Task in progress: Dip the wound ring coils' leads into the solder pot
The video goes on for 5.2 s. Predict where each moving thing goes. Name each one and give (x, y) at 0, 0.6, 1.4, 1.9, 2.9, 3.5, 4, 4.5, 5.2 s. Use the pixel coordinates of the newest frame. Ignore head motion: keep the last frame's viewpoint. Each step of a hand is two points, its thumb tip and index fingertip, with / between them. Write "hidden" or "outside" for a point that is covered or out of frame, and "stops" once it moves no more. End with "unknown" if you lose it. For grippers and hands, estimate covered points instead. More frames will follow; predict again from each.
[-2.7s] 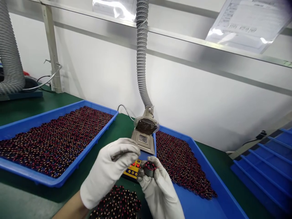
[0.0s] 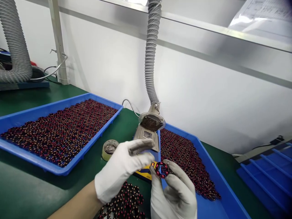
wound ring coil: (162, 170) (156, 170) (157, 131) (152, 130) (154, 127) (169, 142) (172, 146) (155, 133) (155, 132)
left hand: (160, 157)/(156, 146) (160, 162)/(156, 152) (104, 178)/(106, 174) (105, 179)/(107, 173) (102, 180)/(106, 175) (103, 172)/(105, 169) (104, 174)/(105, 170) (99, 178)/(103, 173) (96, 180)/(100, 175)
right hand: (152, 172)/(167, 177) (151, 172)/(161, 178) (154, 131)/(154, 129) (147, 129)/(149, 130) (148, 125)/(151, 126) (170, 145)/(171, 140) (167, 149)/(167, 143) (155, 134)/(151, 132) (154, 132)/(152, 131)

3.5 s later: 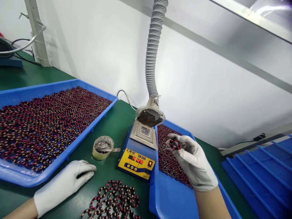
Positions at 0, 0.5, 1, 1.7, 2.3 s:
wound ring coil: (175, 144) (178, 149) (154, 129) stops
left hand: (93, 174)/(95, 170) (93, 176)/(96, 171) (88, 180)/(93, 174) (85, 183)/(90, 176) (87, 181)/(91, 174)
right hand: (178, 148)/(177, 141) (172, 152)/(172, 145) (153, 130)/(149, 128) stops

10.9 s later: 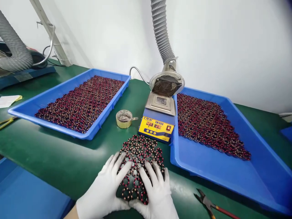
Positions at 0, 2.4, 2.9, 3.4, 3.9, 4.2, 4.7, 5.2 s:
wound ring coil: hidden (135, 129) (201, 112) (181, 118) (184, 131) (188, 128) (185, 125) (177, 122)
pile of wound ring coils: (139, 167) (156, 171) stops
left hand: (130, 204)/(132, 162) (134, 130)/(136, 132) (186, 123)/(201, 123) (186, 129)/(190, 104) (204, 134)/(196, 123) (188, 123)/(190, 121) (186, 121)/(188, 120) (181, 122)/(192, 107)

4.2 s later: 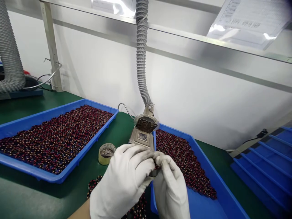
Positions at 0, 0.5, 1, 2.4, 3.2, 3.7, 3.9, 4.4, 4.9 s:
wound ring coil: (154, 170) (152, 168) (148, 165) (152, 161) (142, 163) (142, 161) (143, 162) (147, 164) (146, 163)
left hand: (154, 167)/(155, 165) (152, 165)/(153, 165) (150, 165)/(156, 155) (150, 163)/(152, 154) (133, 146)/(133, 146) (135, 154)/(136, 144) (140, 159)/(145, 157) (140, 161)/(146, 155) (147, 157)/(147, 144)
right hand: (163, 160)/(159, 166) (166, 163)/(165, 162) (152, 161)/(151, 150) (161, 155)/(151, 153) (147, 160)/(145, 153) (147, 158)/(146, 153) (147, 159)/(146, 153) (150, 160)/(148, 154) (140, 167)/(147, 171)

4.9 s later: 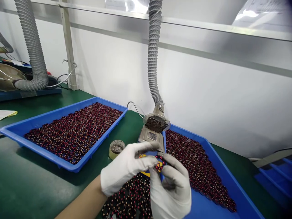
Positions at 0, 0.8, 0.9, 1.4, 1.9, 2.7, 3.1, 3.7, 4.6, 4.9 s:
wound ring coil: (159, 164) (155, 164) (154, 164) (150, 163) (154, 161) (159, 152) (158, 132) (154, 132) (169, 143) (161, 133)
left hand: (160, 157)/(160, 144) (155, 151)/(152, 141) (158, 155)/(156, 145) (155, 151)/(152, 145) (152, 147)/(149, 142) (124, 156)/(127, 152) (108, 166)/(110, 164) (111, 165)/(112, 165) (111, 166)/(112, 165) (110, 167)/(111, 166)
right hand: (152, 167)/(160, 171) (148, 166)/(158, 171) (148, 166)/(156, 171) (147, 165)/(151, 170) (149, 163)/(156, 167) (156, 152)/(161, 146) (155, 130)/(156, 130) (148, 129)/(152, 131) (170, 146)/(171, 140) (158, 134)/(158, 131)

